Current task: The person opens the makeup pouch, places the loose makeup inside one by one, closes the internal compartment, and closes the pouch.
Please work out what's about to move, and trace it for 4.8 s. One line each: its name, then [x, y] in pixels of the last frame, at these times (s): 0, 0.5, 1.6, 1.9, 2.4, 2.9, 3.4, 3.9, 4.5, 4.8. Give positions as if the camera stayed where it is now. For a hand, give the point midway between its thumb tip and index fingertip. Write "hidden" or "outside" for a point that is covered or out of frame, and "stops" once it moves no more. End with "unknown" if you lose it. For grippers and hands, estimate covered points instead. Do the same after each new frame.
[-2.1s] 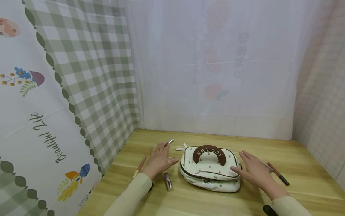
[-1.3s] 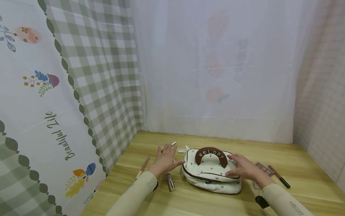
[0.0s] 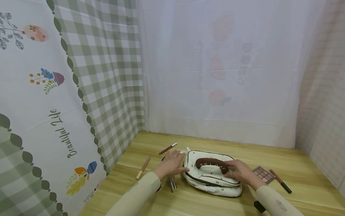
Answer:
left hand: [191, 162] [189, 151] [192, 160] [189, 159] [188, 161] [184, 160] [184, 165] [182, 168] [185, 181] [193, 187]
right hand: [227, 172] [227, 175] [226, 179] [227, 179] [226, 180] [227, 178] [226, 177] stops

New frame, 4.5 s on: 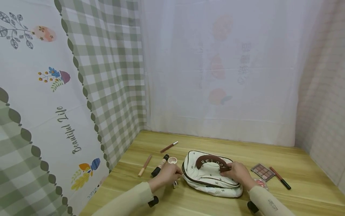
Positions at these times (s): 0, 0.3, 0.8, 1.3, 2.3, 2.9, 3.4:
left hand: [186, 178] [194, 183] [208, 187] [210, 178] [203, 168] stops
right hand: [225, 173] [225, 173] [226, 173] [227, 172] [226, 174] [227, 167] [211, 190]

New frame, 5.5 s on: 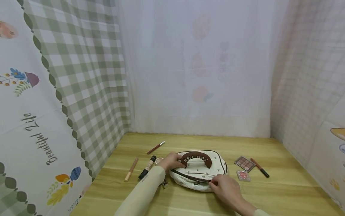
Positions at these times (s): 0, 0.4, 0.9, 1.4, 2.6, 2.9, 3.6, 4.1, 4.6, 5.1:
left hand: [189, 167] [189, 168] [189, 168] [189, 168] [189, 168] [189, 168] [190, 168] [189, 156] [206, 166] [218, 175]
right hand: [214, 187] [225, 186] [234, 179] [237, 172] [231, 156] [229, 156] [229, 156] [230, 158] stops

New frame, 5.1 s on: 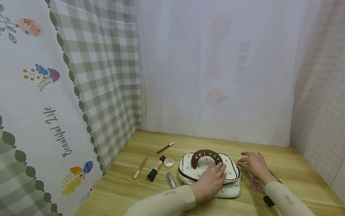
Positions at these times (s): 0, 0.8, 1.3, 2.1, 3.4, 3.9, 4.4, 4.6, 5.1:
left hand: [228, 182] [225, 187] [225, 191] [202, 168] [187, 180] [189, 177] [187, 164] [188, 157] [190, 145]
right hand: [242, 166] [238, 160] [227, 157] [235, 157] [233, 188] [235, 181] [236, 167] [237, 161] [238, 149]

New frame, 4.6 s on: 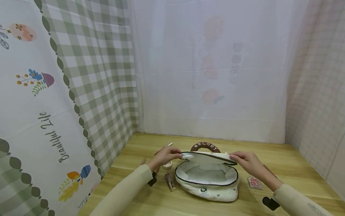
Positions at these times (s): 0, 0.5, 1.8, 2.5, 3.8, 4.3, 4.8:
left hand: [186, 157] [187, 145] [186, 140] [187, 140] [188, 152] [190, 159] [190, 161]
right hand: [234, 158] [235, 147] [232, 142] [233, 143] [232, 152] [231, 155] [231, 157]

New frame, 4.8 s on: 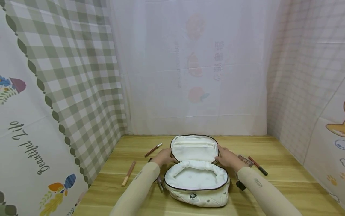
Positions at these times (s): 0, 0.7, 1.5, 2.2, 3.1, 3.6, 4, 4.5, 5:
left hand: [181, 159] [181, 159] [178, 151] [179, 150] [184, 159] [184, 164] [182, 165] [167, 155] [142, 156]
right hand: [221, 152] [222, 152] [224, 150] [224, 150] [222, 155] [218, 166] [220, 173] [221, 181] [220, 183]

